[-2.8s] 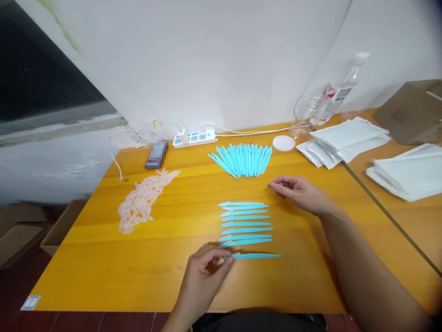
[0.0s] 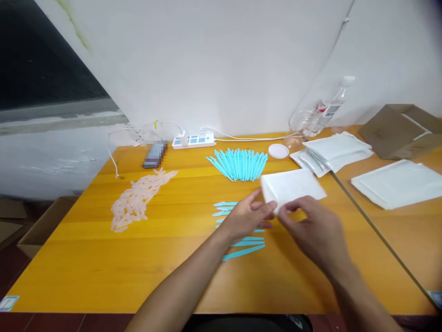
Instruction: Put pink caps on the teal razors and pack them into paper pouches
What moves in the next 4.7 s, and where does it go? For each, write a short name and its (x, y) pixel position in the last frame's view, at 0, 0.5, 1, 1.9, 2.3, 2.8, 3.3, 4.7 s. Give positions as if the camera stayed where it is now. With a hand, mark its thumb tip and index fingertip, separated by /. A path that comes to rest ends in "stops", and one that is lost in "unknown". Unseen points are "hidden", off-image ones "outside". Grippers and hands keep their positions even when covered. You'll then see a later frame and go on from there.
white paper pouch: (293, 188) (290, 206) (305, 196) (281, 193) (275, 192) (284, 188) (285, 193) (284, 194)
capped teal razor: (225, 204) (235, 203) (246, 203) (236, 187) hidden hidden hidden hidden
capped teal razor: (227, 207) (227, 207) (227, 207) (227, 207) (227, 207) (245, 208) (243, 190) hidden
capped teal razor: (224, 213) (224, 213) (224, 213) (224, 213) (224, 213) (224, 213) (224, 213) (245, 214)
left hand: (272, 203)/(268, 194) (261, 204)/(264, 199) (249, 198)/(249, 195) (230, 186)/(230, 179) (240, 196)/(243, 195) (242, 206)/(244, 209) (231, 195)/(233, 192) (245, 199)/(247, 201)
right hand: (288, 208)/(292, 213) (264, 213)/(257, 193) (276, 197)/(270, 177) (257, 200)/(249, 176) (252, 200)/(245, 176) (264, 192)/(261, 163) (259, 200)/(253, 173) (252, 206)/(245, 182)

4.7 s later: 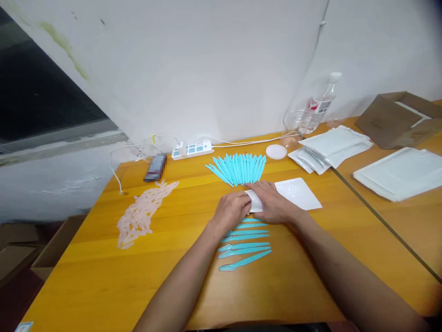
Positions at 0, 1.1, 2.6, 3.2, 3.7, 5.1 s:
capped teal razor: (246, 226) (246, 226) (246, 222) (241, 202) hidden hidden
capped teal razor: (244, 237) (244, 237) (244, 237) (244, 237) (244, 237) (254, 236)
left hand: (245, 205)/(248, 206) (235, 220)/(237, 221) (245, 225)/(247, 226) (236, 200)/(238, 197) (248, 234)/(250, 240) (248, 234)/(252, 235)

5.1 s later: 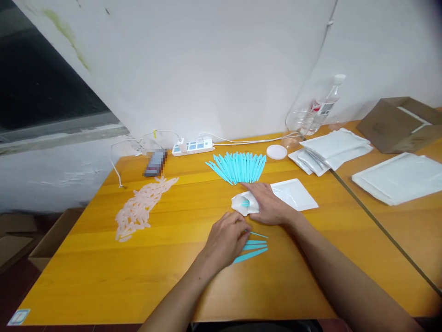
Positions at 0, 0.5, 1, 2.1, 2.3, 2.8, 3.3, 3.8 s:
capped teal razor: (251, 233) (218, 197) (243, 204) hidden hidden hidden hidden hidden
capped teal razor: (251, 243) (251, 243) (251, 243) (219, 196) (238, 202) hidden hidden hidden
capped teal razor: (250, 247) (250, 247) (250, 247) (250, 247) (250, 247) (254, 246) (214, 201) (242, 209)
left hand: (246, 231)/(250, 232) (215, 194)/(200, 185) (242, 206)/(245, 206) (214, 192)/(202, 184) (232, 201)/(232, 199) (252, 247)/(256, 247) (205, 196)/(196, 187) (247, 224)/(249, 221)

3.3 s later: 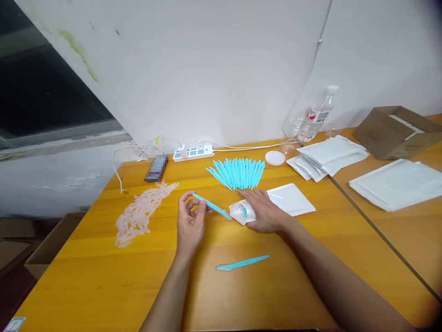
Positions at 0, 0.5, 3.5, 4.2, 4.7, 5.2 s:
white paper pouch: (275, 202) (273, 203) (323, 147) (329, 145) stops
capped teal razor: (212, 206) (239, 214) hidden hidden hidden hidden
teal razor: hidden hidden hidden (227, 178) (221, 210) (231, 216)
pink razor cap: hidden hidden hidden hidden (133, 237) (186, 224)
left hand: (204, 201)/(195, 192) (246, 230)/(248, 227) (227, 232)/(227, 212) (183, 229)/(185, 222) (136, 241)/(137, 234) (181, 225)/(185, 222)
right hand: (248, 221)/(238, 192) (245, 221)/(235, 193) (329, 139)/(335, 143) (221, 181)/(223, 181) (229, 213)/(228, 216) (236, 219)/(233, 220)

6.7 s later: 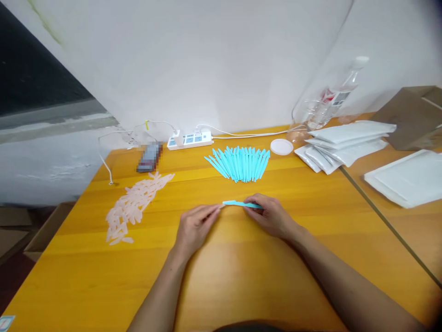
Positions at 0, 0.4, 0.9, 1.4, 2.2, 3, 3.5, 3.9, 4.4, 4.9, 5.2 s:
pink razor cap: (220, 207) (220, 210) (232, 212) stops
teal razor: hidden hidden hidden (258, 163) (249, 155) (245, 208) (245, 212) (250, 217) stops
pink razor cap: hidden hidden hidden hidden (132, 236) (223, 208) (229, 215) stops
teal razor: hidden hidden hidden hidden hidden hidden hidden hidden (274, 164) (272, 158) (252, 194)
pink razor cap: hidden hidden hidden hidden hidden hidden hidden hidden hidden (117, 239) (146, 225)
left hand: (221, 214)/(228, 208) (216, 217)/(225, 208) (231, 218)/(235, 208) (182, 221)/(185, 211) (128, 243)/(131, 238) (219, 210)/(223, 208) (234, 222)/(237, 213) (229, 221)/(231, 209) (129, 229)/(129, 224) (114, 247)/(116, 241) (146, 232)/(147, 228)
right hand: (247, 207)/(244, 208) (248, 211)/(243, 210) (249, 213)/(248, 214) (248, 162)/(254, 164) (248, 163)/(249, 165) (249, 207)/(246, 212) (247, 213)/(246, 218) (271, 178)/(274, 184) (272, 164)/(274, 171) (269, 163)/(271, 166) (254, 199)/(256, 202)

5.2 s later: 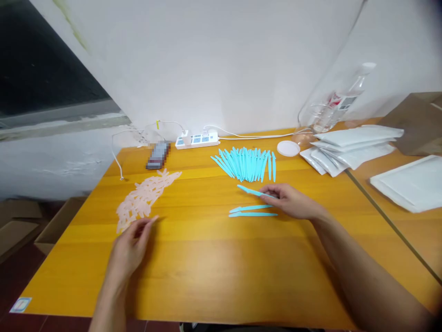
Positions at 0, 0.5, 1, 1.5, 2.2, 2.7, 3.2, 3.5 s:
teal razor: (257, 193) (252, 204) (250, 206) (251, 207) (259, 221) stops
pink razor cap: (154, 219) (227, 204) (231, 207) (230, 208) (239, 221) stops
teal razor: (274, 167) (274, 167) (274, 167) (274, 167) (274, 167) (279, 166) (280, 163) (260, 184)
left hand: (155, 225)/(155, 221) (223, 207)/(226, 204) (228, 211)/(232, 208) (224, 212)/(227, 210) (238, 221)/(241, 213) (166, 211)/(166, 208) (121, 234)/(123, 228) (125, 231)/(126, 229)
right hand: (260, 196)/(262, 200) (259, 205)/(263, 218) (258, 206)/(263, 220) (259, 206)/(265, 221) (276, 185)/(286, 197) (277, 171)/(280, 177) (282, 169)/(285, 170) (269, 187)/(272, 192)

